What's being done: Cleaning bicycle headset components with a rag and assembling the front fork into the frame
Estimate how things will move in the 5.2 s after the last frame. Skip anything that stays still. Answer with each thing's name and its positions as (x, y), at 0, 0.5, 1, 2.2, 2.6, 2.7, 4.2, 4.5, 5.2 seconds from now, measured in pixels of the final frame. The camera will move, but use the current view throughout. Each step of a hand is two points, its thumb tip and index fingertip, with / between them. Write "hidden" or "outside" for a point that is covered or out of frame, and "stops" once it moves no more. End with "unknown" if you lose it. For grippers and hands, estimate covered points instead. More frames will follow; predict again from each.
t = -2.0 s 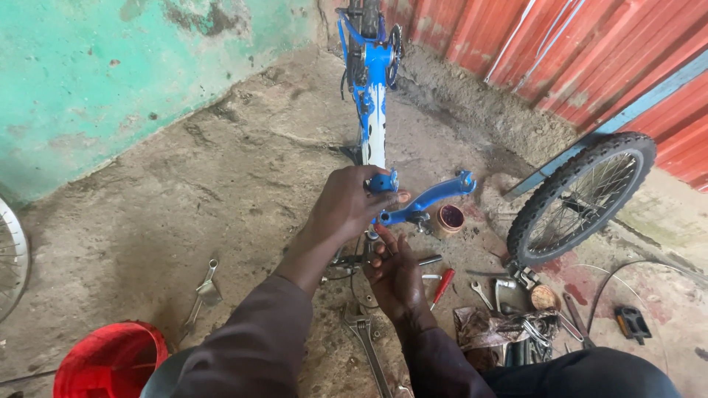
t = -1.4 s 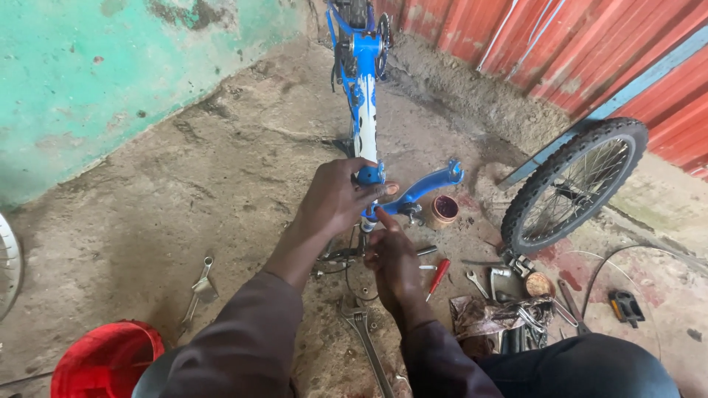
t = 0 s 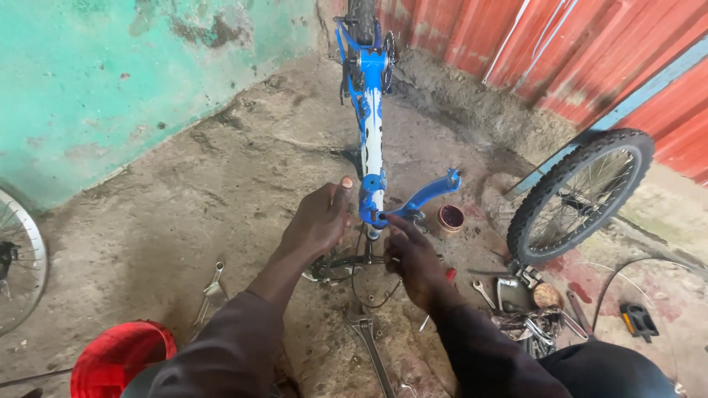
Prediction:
black brake caliper with cable: hidden hidden hidden (384, 241) (374, 249) stops
left hand: (343, 180)/(349, 206) (349, 183)/(347, 206) (346, 185)/(343, 210) (379, 235)/(384, 222) (362, 226)/(376, 236) (358, 225)/(372, 233) (370, 230)/(379, 231) (368, 230)/(382, 236) (363, 224)/(378, 227)
right hand: (395, 233)/(389, 216) (375, 243)/(371, 225) (394, 235)/(376, 217) (391, 245)/(415, 196) (395, 242)/(390, 214) (395, 242)/(384, 222) (387, 251)/(375, 220) (392, 246)/(391, 206) (388, 256)/(379, 226)

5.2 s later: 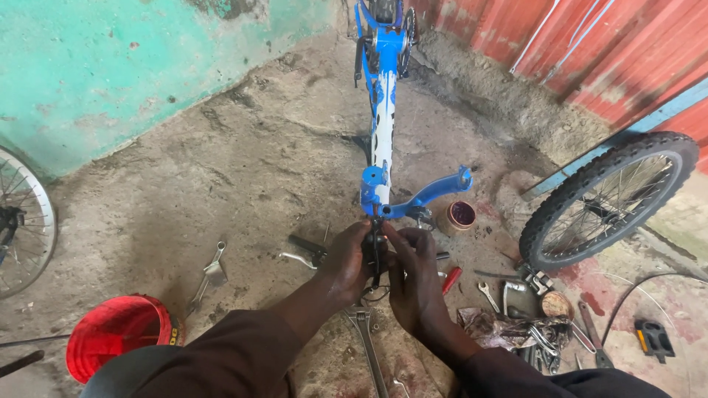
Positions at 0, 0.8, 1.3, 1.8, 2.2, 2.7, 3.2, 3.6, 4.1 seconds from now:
black brake caliper with cable: (375, 252) (375, 254) (374, 247) (385, 247) (388, 249) (380, 248) (402, 262) (397, 271) (396, 277)
dirty stained rag: (498, 329) (498, 329) (498, 329) (498, 329) (498, 329) (498, 329) (480, 316) (478, 317) (508, 293)
left hand: (367, 221)/(382, 226) (367, 226)/(379, 236) (364, 236)/(378, 241) (388, 234)/(391, 233) (393, 239)/(390, 234) (386, 228)/(381, 230) (405, 253)/(406, 247) (397, 261)/(395, 253) (395, 268)/(395, 261)
right hand: (390, 259)/(383, 226) (391, 256)/(382, 222) (408, 255)/(391, 243) (396, 239)/(411, 215) (400, 233)/(412, 224) (416, 254)/(418, 255) (498, 310)/(496, 313) (503, 324)/(502, 332) (530, 292)/(526, 296)

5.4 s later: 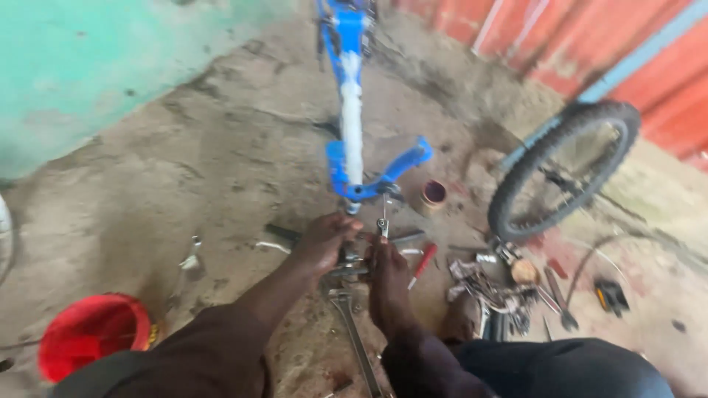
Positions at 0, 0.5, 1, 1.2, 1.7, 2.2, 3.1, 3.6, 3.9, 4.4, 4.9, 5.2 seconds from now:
black brake caliper with cable: (348, 263) (323, 261) (333, 262) (336, 275) (345, 273) (344, 276) (355, 285) (360, 292) (355, 294) stops
folding hex key set: (383, 230) (332, 233) (344, 234) (346, 235) (355, 241) (362, 244) (380, 238) (372, 245) (377, 249) (385, 256) (387, 253) (382, 250)
left hand: (359, 230)/(364, 229) (325, 218)/(325, 220) (339, 221)/(335, 216) (351, 242)/(354, 226) (364, 250)/(360, 239) (356, 249)/(355, 233) (365, 254)/(365, 244) (372, 257)/(372, 250) (367, 257)/(368, 255) (366, 267)/(369, 264) (355, 254)/(361, 242) (361, 250)/(365, 245)
right hand: (383, 238)/(367, 242) (348, 255)/(345, 232) (359, 258)/(357, 245) (364, 259)/(367, 253) (373, 265)/(378, 259) (376, 260)/(380, 245) (375, 249)/(370, 232) (369, 253)/(363, 221) (376, 248)/(364, 228) (387, 267)/(381, 250) (376, 249)/(375, 239) (375, 252)/(374, 241)

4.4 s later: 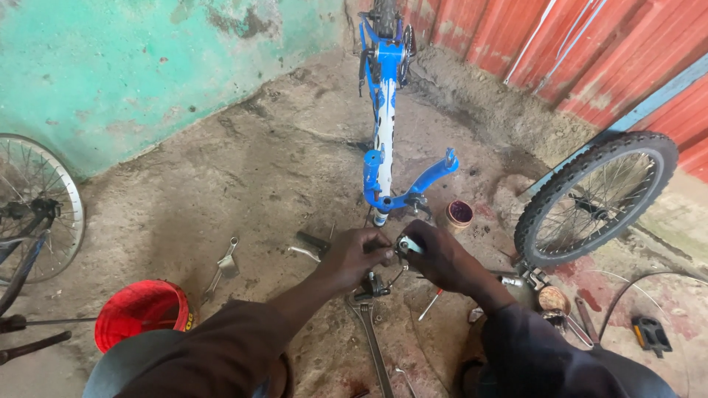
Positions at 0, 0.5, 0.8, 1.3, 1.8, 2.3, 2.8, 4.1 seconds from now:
black brake caliper with cable: (373, 281) (373, 279) (372, 276) (367, 273) (372, 301) (372, 302) (370, 268) (370, 260)
folding hex key set: (407, 245) (409, 242) (406, 238) (404, 241) (419, 253) (408, 272) (413, 239) (383, 249)
left hand: (388, 254)/(391, 252) (379, 241)/(385, 230) (385, 237)/(389, 234) (378, 235)/(378, 232) (402, 263)/(397, 283) (408, 262)/(395, 282) (372, 214)/(378, 236) (366, 238)/(376, 240)
right hand: (408, 256)/(404, 240) (399, 237)/(399, 228) (399, 240)/(399, 230) (396, 244)/(397, 250) (435, 217)/(434, 229) (414, 226)/(400, 232) (396, 236)/(398, 249) (389, 255)/(385, 266)

